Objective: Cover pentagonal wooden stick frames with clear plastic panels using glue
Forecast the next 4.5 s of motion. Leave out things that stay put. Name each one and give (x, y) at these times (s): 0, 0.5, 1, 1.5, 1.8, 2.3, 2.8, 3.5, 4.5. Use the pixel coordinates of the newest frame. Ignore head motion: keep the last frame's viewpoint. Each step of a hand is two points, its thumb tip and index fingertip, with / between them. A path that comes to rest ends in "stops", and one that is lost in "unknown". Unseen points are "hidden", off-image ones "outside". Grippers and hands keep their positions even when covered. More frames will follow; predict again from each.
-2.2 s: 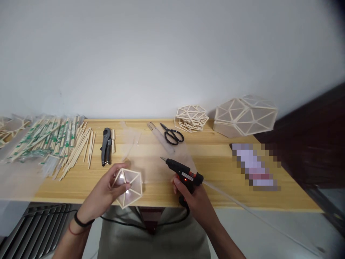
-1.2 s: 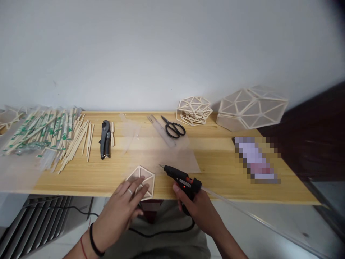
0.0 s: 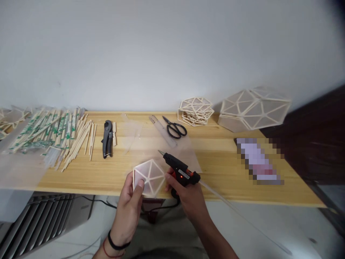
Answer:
pentagonal wooden stick frame with clear plastic panel: (148, 178) (147, 177) (145, 174) stops
black hot glue gun with long glue stick: (181, 170) (179, 170) (170, 165) (166, 162) (166, 161) (174, 166) (158, 200) (160, 196) (157, 198)
left hand: (143, 178)/(143, 169) (144, 177)/(144, 169) (142, 179)/(126, 154) (142, 173)/(145, 157) (142, 173)/(148, 167) (145, 182)/(145, 185) stops
right hand: (165, 172)/(166, 175) (163, 171)/(165, 171) (161, 169)/(161, 170) (157, 166)/(158, 167) (157, 165)/(158, 166) (163, 168)/(167, 172) (150, 201)/(155, 208) (149, 196)/(156, 208) (152, 201)/(152, 207)

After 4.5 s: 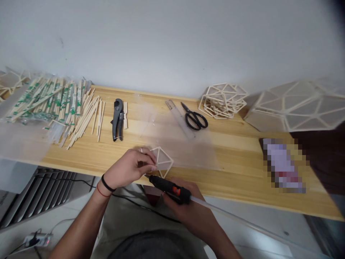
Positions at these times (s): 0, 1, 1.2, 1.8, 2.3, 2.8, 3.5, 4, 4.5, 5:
black hot glue gun with long glue stick: (171, 190) (177, 190) (182, 189) (175, 188) (173, 188) (175, 190) (181, 193) (186, 194) (192, 195) (193, 196)
left hand: (158, 167)/(158, 173) (156, 165)/(155, 172) (156, 165)/(156, 171) (155, 164)/(156, 171) (155, 164)/(156, 171) (157, 168)/(156, 173) (159, 173)/(156, 176) (159, 175)/(158, 176) stops
right hand: (165, 192)/(165, 199) (166, 189)/(172, 200) (168, 189)/(172, 198) (165, 189)/(168, 197) (164, 187)/(166, 197) (167, 190)/(166, 199) (172, 191)/(170, 201) (177, 194)/(175, 203) (184, 195)/(184, 205) (186, 197)/(189, 208)

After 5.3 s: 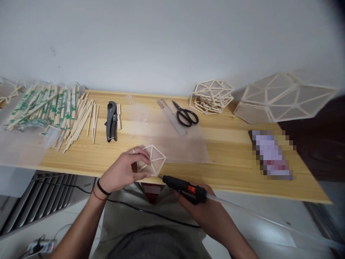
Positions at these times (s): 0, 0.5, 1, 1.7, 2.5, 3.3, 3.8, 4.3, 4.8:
black hot glue gun with long glue stick: (185, 189) (187, 188) (187, 175) (170, 167) (166, 168) (191, 178) (193, 185) (189, 188) (188, 189)
left hand: (151, 174)/(152, 167) (150, 169)/(152, 166) (151, 167)/(153, 168) (142, 167)/(146, 158) (143, 168)/(148, 157) (148, 162)/(154, 160) (153, 161)/(172, 157) (154, 160)/(164, 164) (154, 160)/(168, 155)
right hand: (180, 190)/(180, 198) (177, 188)/(174, 188) (174, 176)/(175, 177) (160, 173)/(167, 172) (158, 173)/(163, 172) (180, 179)/(179, 181) (182, 185)/(179, 184) (178, 192)/(183, 196) (177, 191)/(176, 191)

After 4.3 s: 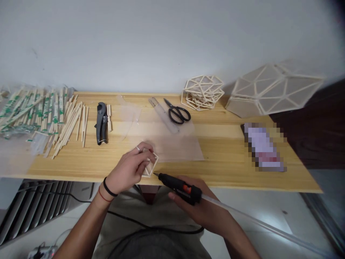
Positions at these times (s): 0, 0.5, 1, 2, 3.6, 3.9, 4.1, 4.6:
black hot glue gun with long glue stick: (181, 188) (180, 188) (178, 188) (177, 186) (181, 175) (181, 173) (181, 173) (184, 171)
left hand: (146, 161)/(156, 165) (145, 161)/(159, 155) (145, 161)/(151, 167) (145, 161)/(152, 165) (150, 159)/(157, 153) (150, 160)/(158, 155) stops
right hand: (171, 192)/(176, 197) (170, 191)/(169, 192) (169, 191)/(171, 196) (169, 187)/(177, 196) (175, 177)/(179, 187) (175, 175)/(176, 185) (174, 175)/(175, 185) (175, 171)/(172, 175)

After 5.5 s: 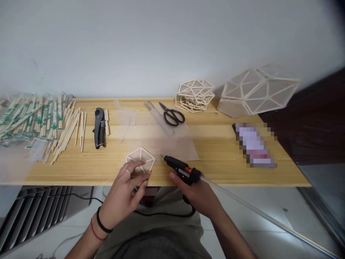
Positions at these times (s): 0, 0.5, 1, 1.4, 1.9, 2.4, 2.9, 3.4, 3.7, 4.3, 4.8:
pentagonal wooden stick frame with clear plastic panel: (140, 163) (141, 163) (141, 164) (139, 165) (134, 170) stops
black hot glue gun with long glue stick: (182, 170) (183, 170) (183, 169) (183, 169) (182, 176) (178, 188) (174, 190) (173, 190) (171, 190) (171, 188) (171, 185)
left hand: (144, 181)/(154, 174) (142, 179)/(141, 164) (147, 171)/(146, 150) (146, 174)/(145, 152) (130, 183)/(153, 163) (139, 167)/(149, 160) (143, 167)/(143, 166) (138, 168)/(145, 165) (139, 167)/(145, 167) (141, 167)/(146, 168) (141, 167)/(146, 168)
right hand: (173, 174)/(173, 174) (172, 173)/(173, 172) (173, 173)/(173, 172) (173, 173)/(173, 172) (170, 182)/(173, 185) (165, 195)/(173, 199) (161, 195)/(164, 196) (161, 195)/(157, 192) (160, 195)/(156, 194) (162, 191)/(168, 200) (165, 188)/(168, 196)

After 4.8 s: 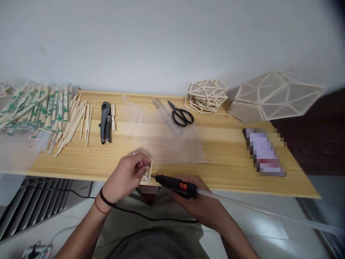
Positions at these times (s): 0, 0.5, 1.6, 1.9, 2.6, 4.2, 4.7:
black hot glue gun with long glue stick: (177, 186) (177, 182) (176, 173) (176, 172) (177, 170) (182, 170) (182, 170)
left hand: (147, 165)/(152, 166) (148, 165)/(152, 166) (148, 165)/(153, 160) (150, 165)/(153, 159) (150, 163)/(153, 160) (148, 181)/(156, 166) (144, 185)/(153, 178)
right hand: (171, 188)/(174, 197) (171, 185)/(173, 193) (171, 176)/(175, 185) (170, 174)/(177, 184) (172, 173)/(176, 182) (173, 171)/(173, 175) (173, 172)/(171, 175)

